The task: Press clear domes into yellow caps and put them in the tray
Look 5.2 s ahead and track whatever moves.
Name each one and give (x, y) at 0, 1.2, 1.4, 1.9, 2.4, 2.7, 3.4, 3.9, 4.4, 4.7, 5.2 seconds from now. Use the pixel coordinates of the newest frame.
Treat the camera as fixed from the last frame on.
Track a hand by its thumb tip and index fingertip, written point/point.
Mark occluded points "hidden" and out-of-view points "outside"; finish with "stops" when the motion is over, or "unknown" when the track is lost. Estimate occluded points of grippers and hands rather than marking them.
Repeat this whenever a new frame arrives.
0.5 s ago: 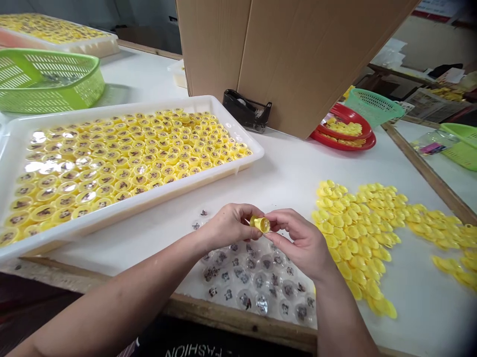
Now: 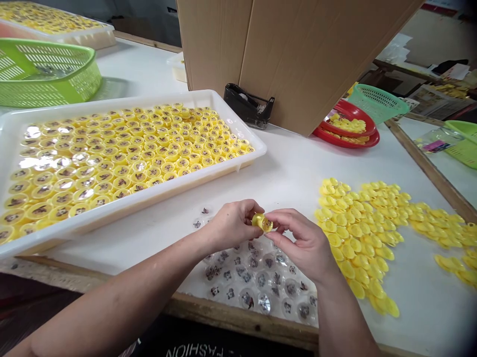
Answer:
yellow cap with clear dome: (262, 222) (261, 222) (263, 217) (266, 221) (274, 218) (272, 211) hidden hidden hidden hidden hidden
yellow cap: hidden hidden hidden hidden hidden hidden hidden (334, 294) (334, 294) (315, 258) (266, 215)
left hand: (261, 233)/(264, 220) (266, 229)/(265, 218) (265, 228)/(265, 217) (267, 229)/(266, 226) (279, 225)/(271, 222) (269, 208)/(269, 206) unknown
right hand: (271, 232)/(265, 218) (268, 230)/(264, 218) (271, 226)/(271, 211) (269, 229)/(271, 222) (277, 227)/(276, 222) (278, 222)/(275, 209) (290, 209)/(287, 196) (385, 256)/(382, 256) (335, 304)/(341, 301) (316, 266)/(316, 263) (274, 224)/(273, 216)

